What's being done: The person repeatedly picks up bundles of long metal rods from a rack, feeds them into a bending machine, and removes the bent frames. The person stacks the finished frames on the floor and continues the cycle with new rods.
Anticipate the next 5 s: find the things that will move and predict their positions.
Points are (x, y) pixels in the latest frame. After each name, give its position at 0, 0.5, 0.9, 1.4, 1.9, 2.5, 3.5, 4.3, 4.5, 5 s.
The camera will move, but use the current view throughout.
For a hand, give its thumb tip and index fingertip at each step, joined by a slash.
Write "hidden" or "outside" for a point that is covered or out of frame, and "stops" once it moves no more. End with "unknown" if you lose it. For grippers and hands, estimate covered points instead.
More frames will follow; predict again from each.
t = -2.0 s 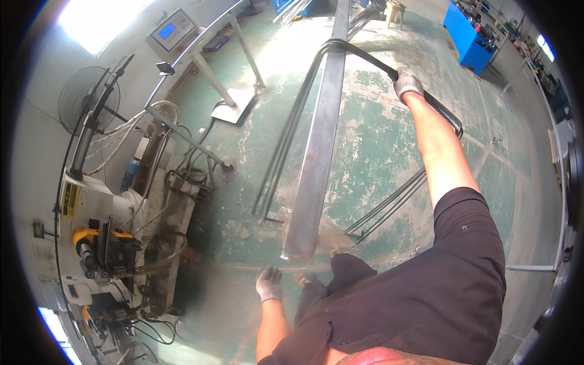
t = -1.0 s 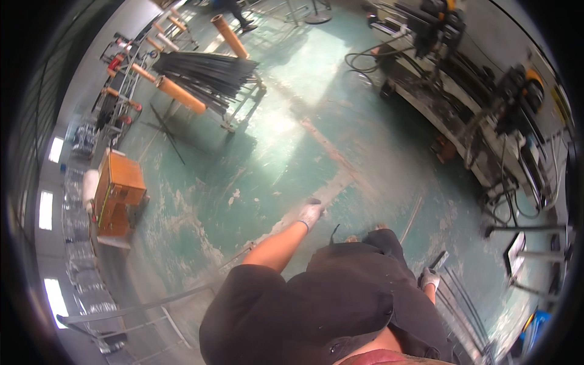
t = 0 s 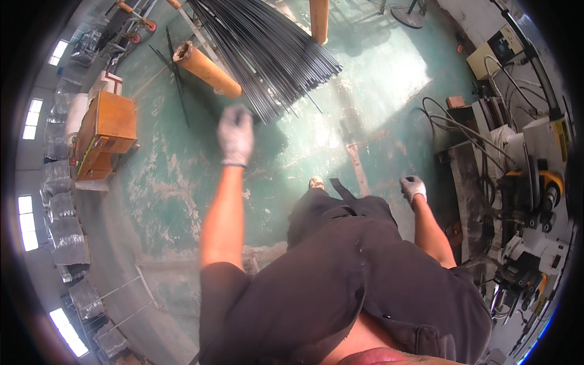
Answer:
bundle of long dark metal rods: hidden hidden hidden hidden (271, 51) (270, 35) (340, 112) (517, 173) (522, 172) (526, 179)
left hand: (246, 114)/(245, 109) (190, 48)/(178, 51) (192, 45)/(183, 47) (189, 46)/(182, 47) (188, 47)/(181, 48) (201, 42)/(198, 37) (313, 55)/(317, 63) (502, 39)/(507, 47) (503, 59)/(506, 69) (493, 66)/(496, 73)
right hand: (402, 178)/(404, 180) (312, 112)/(322, 107) (290, 87)/(301, 81) (296, 88)/(302, 86) (291, 83)/(293, 85) (302, 71)/(313, 80) (408, 242)/(409, 242) (500, 266)/(501, 260) (514, 258)/(514, 252) (528, 259)/(527, 255)

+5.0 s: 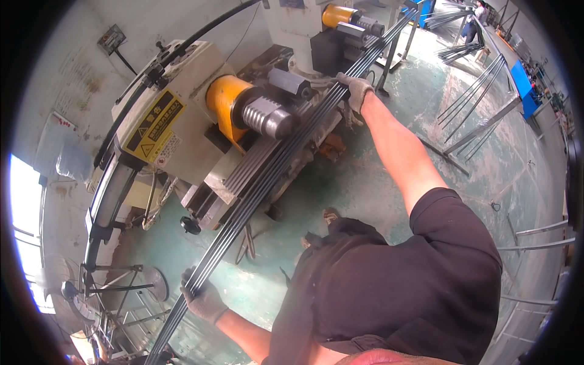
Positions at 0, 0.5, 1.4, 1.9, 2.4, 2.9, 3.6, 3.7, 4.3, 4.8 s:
bundle of long dark metal rods: (269, 173) (272, 152) (287, 129) (296, 120) (291, 124) (273, 153) (253, 181) (250, 183) (241, 194) (312, 140)
left hand: (181, 287)/(182, 276) (181, 263)/(183, 254) (186, 242)/(188, 234) (194, 241)/(190, 237) (197, 241)/(195, 236) (187, 252)/(189, 245) (152, 330)/(150, 328) (151, 332)/(149, 331) (149, 330)/(148, 324) (203, 312)/(209, 306)
right hand: (341, 74)/(336, 79) (335, 63)/(330, 68) (333, 66)/(333, 76) (329, 71)/(326, 78) (326, 73)/(331, 83) (341, 71)/(336, 73) (365, 175)/(363, 182) (365, 175)/(363, 184) (347, 180)/(347, 189) (337, 197)/(344, 203)

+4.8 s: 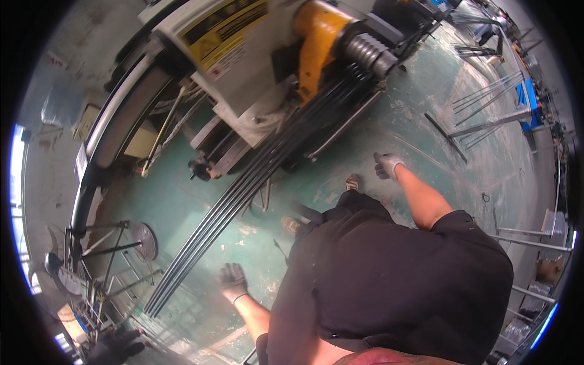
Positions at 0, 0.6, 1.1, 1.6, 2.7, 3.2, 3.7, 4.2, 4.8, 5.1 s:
bundle of long dark metal rods: (333, 96) (333, 96) (333, 96) (333, 96) (356, 47) (364, 46) (387, 38) (388, 37) (385, 37) (382, 38)
left hand: (214, 277)/(219, 268) (299, 201)/(295, 198) (296, 162)/(294, 164) (356, 145)/(352, 146) (225, 216)/(213, 222) (211, 95)/(187, 110) unknown
right hand: (374, 153)/(376, 160) (403, 139)/(404, 147) (406, 136)/(408, 143) (401, 95)/(403, 101) (437, 19)/(440, 16) outside outside unknown

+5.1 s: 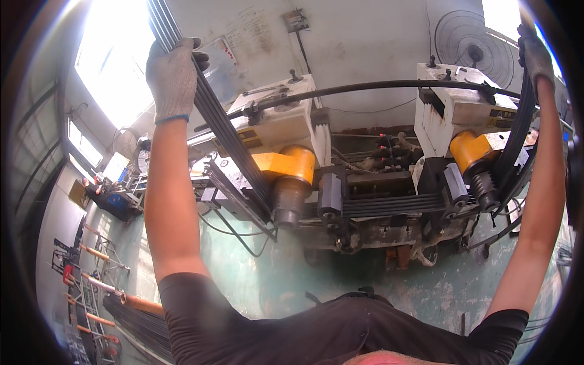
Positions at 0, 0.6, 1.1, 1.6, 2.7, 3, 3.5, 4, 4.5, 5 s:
bundle of long dark metal rods: (391, 205) (390, 206) (389, 213) (393, 211) (399, 265) (404, 337) outside hidden hidden hidden
left hand: (191, 38)/(193, 42) (192, 47)/(189, 51) (201, 83)/(194, 81) (205, 84)/(201, 84) (144, 171)/(142, 165) (176, 250)/(176, 233) (330, 333)/(335, 335) outside outside outside
right hand: (516, 26)/(518, 40) (516, 25)/(518, 39) (525, 52)/(525, 65) (531, 67)/(538, 78) (435, 244)/(429, 243) (463, 319)/(455, 317) unknown

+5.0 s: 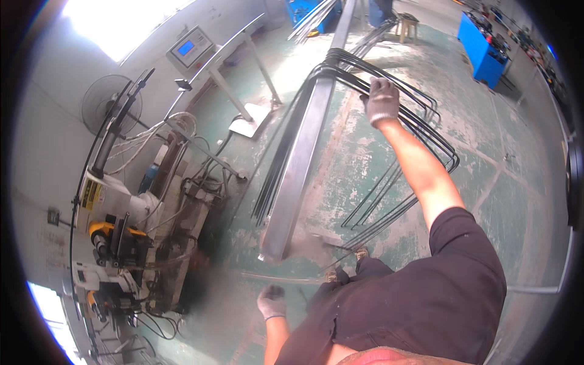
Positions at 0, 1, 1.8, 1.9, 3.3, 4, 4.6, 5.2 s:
bundle of long dark metal rods: (397, 108) (347, 133) stops
left hand: (265, 286)/(268, 284) outside outside outside outside outside outside outside
right hand: (365, 94)/(371, 83) (336, 268)/(336, 263) (198, 346)/(199, 342) (195, 350)/(195, 346) outside outside outside outside

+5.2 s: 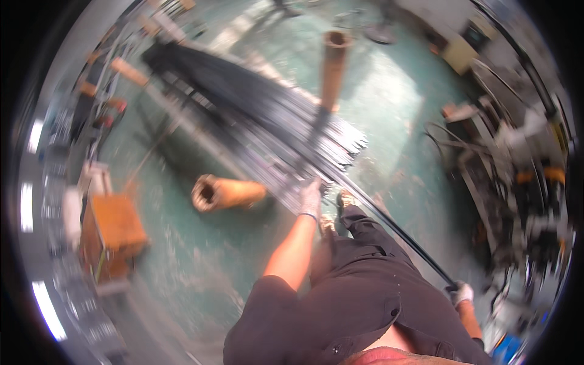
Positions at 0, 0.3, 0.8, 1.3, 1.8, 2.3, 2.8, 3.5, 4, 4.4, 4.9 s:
bundle of long dark metal rods: (287, 141) (355, 204) (474, 243) (527, 219) (535, 194) (535, 188) (535, 194) (537, 198) (537, 204) stops
left hand: (317, 178)/(317, 178) (328, 161)/(329, 163) (448, 157)/(451, 157) (526, 160)/(526, 158) (515, 128)/(515, 132) (504, 98)/(505, 102) (513, 124)/(512, 122) (505, 110)/(503, 109) (517, 133)/(515, 132) (506, 121)/(506, 115) (518, 135)/(515, 133)
right hand: (450, 289)/(451, 287) (444, 305)/(446, 304) (495, 302)/(496, 300) (528, 253)/(528, 251) (544, 234)/(544, 230) (546, 241)/(543, 239) (546, 234)/(542, 231) (548, 242)/(544, 240) (546, 232)/(543, 231) (547, 249)/(544, 245) (546, 238)/(538, 237)

